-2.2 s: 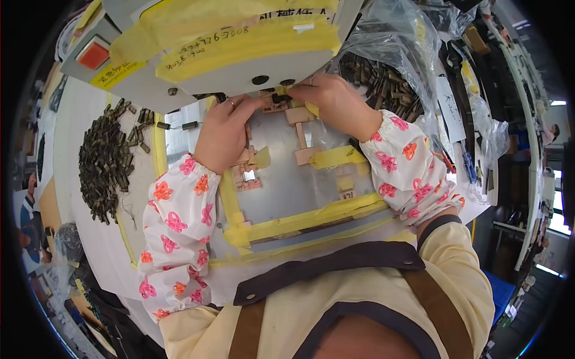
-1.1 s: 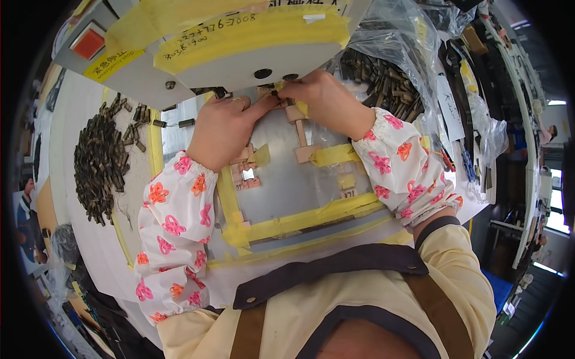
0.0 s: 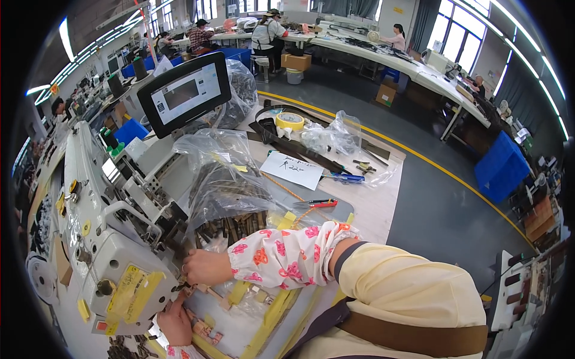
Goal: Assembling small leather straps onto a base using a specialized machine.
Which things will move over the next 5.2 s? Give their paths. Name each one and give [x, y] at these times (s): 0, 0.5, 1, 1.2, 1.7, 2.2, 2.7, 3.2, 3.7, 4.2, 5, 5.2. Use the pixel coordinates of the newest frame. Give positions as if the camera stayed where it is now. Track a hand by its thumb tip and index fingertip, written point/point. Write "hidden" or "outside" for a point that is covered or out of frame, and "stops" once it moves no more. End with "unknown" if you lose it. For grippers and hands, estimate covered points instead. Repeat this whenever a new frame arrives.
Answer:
small dark leather strap: hidden hidden hidden hidden hidden hidden [211, 264] [194, 296] [195, 281] [196, 276] [192, 282] [192, 282]
left hand: [179, 310]/[181, 295] [178, 308]/[181, 293] [167, 312]/[165, 305] [156, 320]/[153, 316] [180, 299]/[179, 292] [181, 291]/[179, 287] [184, 302]/[183, 294] [198, 298]/[195, 299] [178, 303]/[178, 291] [184, 303]/[186, 295] stops
right hand: [199, 282]/[198, 279] [201, 281]/[199, 279] [208, 287]/[199, 283] [235, 259]/[224, 258] [249, 242]/[241, 239] [236, 229]/[231, 227] [204, 250]/[202, 244] [194, 276]/[193, 272] [210, 268]/[203, 268] [209, 264]/[204, 264] [204, 274]/[196, 277] [204, 275]/[196, 279]

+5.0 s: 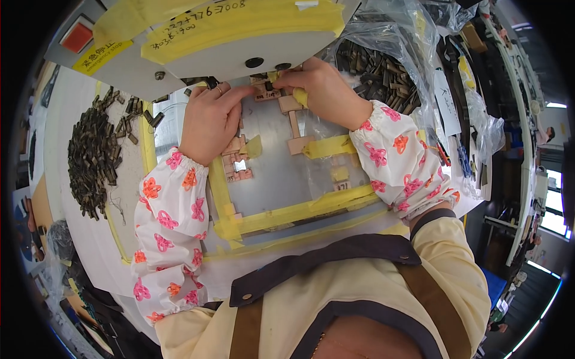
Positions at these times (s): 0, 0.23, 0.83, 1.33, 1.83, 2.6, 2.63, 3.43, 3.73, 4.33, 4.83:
small dark leather strap: hidden hidden hidden hidden hidden [367, 145] [367, 145] [280, 79] [254, 87] [275, 85] [279, 84]
left hand: [235, 102]/[251, 93] [237, 103]/[252, 92] [233, 102]/[255, 85] [230, 98]/[254, 83] [227, 95]/[248, 83] [177, 99]/[183, 86] [183, 96]/[188, 82] [222, 102]/[240, 85] [238, 99]/[248, 86] [234, 93]/[242, 86] [249, 96]/[260, 89]
right hand: [293, 89]/[281, 85] [292, 90]/[278, 87] [293, 90]/[280, 87] [292, 84]/[277, 85] [291, 80]/[276, 81] [367, 157]/[374, 141] [366, 158]/[373, 141] [288, 93]/[293, 92] [293, 83]/[289, 75] [305, 86]/[296, 81] [306, 82]/[293, 78]

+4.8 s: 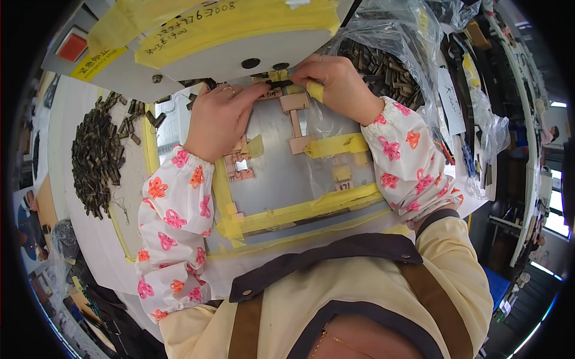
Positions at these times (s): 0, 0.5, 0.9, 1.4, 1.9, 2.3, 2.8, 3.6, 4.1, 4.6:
small dark leather strap: [280, 83] [271, 84] [270, 84] [269, 85] [270, 85] [266, 80] [267, 75] hidden hidden hidden
left hand: [250, 95]/[262, 88] [237, 100]/[250, 92] [240, 102]/[254, 93] [240, 100]/[255, 90] [241, 102]/[265, 85] [233, 99]/[253, 81] [234, 99]/[254, 82] [190, 84]/[185, 82] [242, 87]/[248, 78] [245, 96]/[247, 87]
right hand: [308, 81]/[295, 76] [296, 87]/[282, 81] [293, 88]/[280, 85] [294, 89]/[281, 84] [295, 89]/[282, 85] [295, 83]/[280, 83] [296, 80]/[280, 81] [363, 78]/[358, 69] [368, 76]/[364, 70] [299, 70]/[301, 63]

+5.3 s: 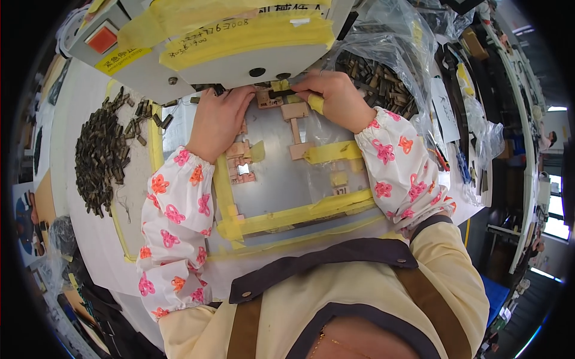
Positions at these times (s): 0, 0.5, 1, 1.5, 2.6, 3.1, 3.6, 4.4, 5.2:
small dark leather strap: [281, 93] [281, 94] [279, 110] [281, 97] [283, 93] [282, 93] [281, 94] [270, 95] [272, 94]
left hand: [245, 96]/[251, 88] [252, 106]/[257, 105] [265, 113]/[261, 109] [254, 99]/[261, 92] [250, 104]/[258, 98] [249, 108]/[261, 100] [250, 109]/[261, 101] [249, 108]/[263, 97] [247, 105]/[261, 97]
right hand: [305, 93]/[294, 86] [302, 92]/[300, 90] [292, 103]/[290, 105] [302, 95]/[298, 93] [304, 93]/[294, 86] [310, 90]/[300, 83] [303, 93]/[296, 87] [294, 100]/[281, 96] [298, 95]/[278, 93]

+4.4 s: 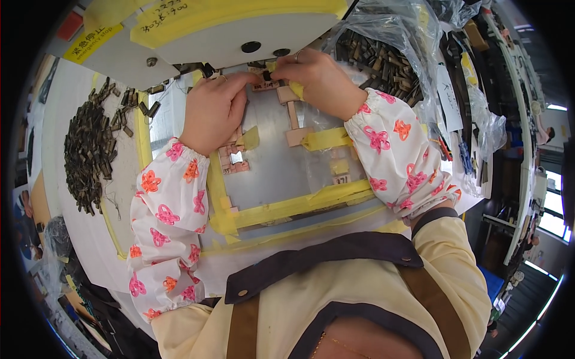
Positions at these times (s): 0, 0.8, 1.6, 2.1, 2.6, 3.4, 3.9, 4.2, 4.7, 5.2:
small dark leather strap: [267, 76] [269, 74] [264, 71] [265, 67] [229, 71] hidden hidden hidden hidden hidden
small dark leather strap: hidden hidden hidden hidden hidden [361, 128] [309, 92] [283, 93] [279, 92] [272, 76]
small dark leather strap: hidden hidden hidden hidden hidden [357, 123] [306, 94] [277, 94] [275, 108] [275, 108]
left hand: [244, 90]/[259, 77] [241, 87]/[257, 78] [233, 88]/[252, 76] [235, 86]/[253, 75] [193, 87]/[198, 82] [230, 80]/[230, 72] [244, 72]/[245, 65] [254, 84]/[251, 82] [256, 85]/[255, 88] [250, 81]/[250, 75]
right hand: [293, 81]/[278, 76] [297, 76]/[275, 74] [293, 74]/[278, 75] [295, 72]/[276, 73] [376, 107]/[373, 96] [374, 145]/[380, 140] [328, 103]/[332, 98] [291, 95]/[295, 95] [292, 109]/[292, 89] [305, 79]/[293, 70]

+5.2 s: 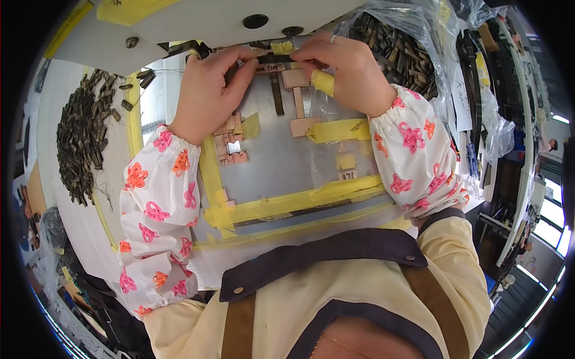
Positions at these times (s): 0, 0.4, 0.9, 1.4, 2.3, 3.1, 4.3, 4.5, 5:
small dark leather strap: [277, 95] [277, 95] [277, 95] [277, 95] [277, 95] [277, 95] [283, 60] stops
left hand: [248, 64]/[249, 58] [246, 65]/[257, 53] [241, 70]/[260, 61] [240, 76]/[261, 65] [225, 73]/[248, 55] [225, 64]/[248, 49] [232, 60]/[239, 50] [230, 65]/[240, 56] [238, 72]/[254, 59]
right hand: [310, 65]/[297, 54] [312, 60]/[303, 51] [290, 62]/[278, 51] [296, 65]/[285, 61] [300, 59]/[281, 56] [299, 61]/[282, 55] [307, 63]/[308, 53] [314, 65]/[305, 53] [318, 58]/[306, 51]

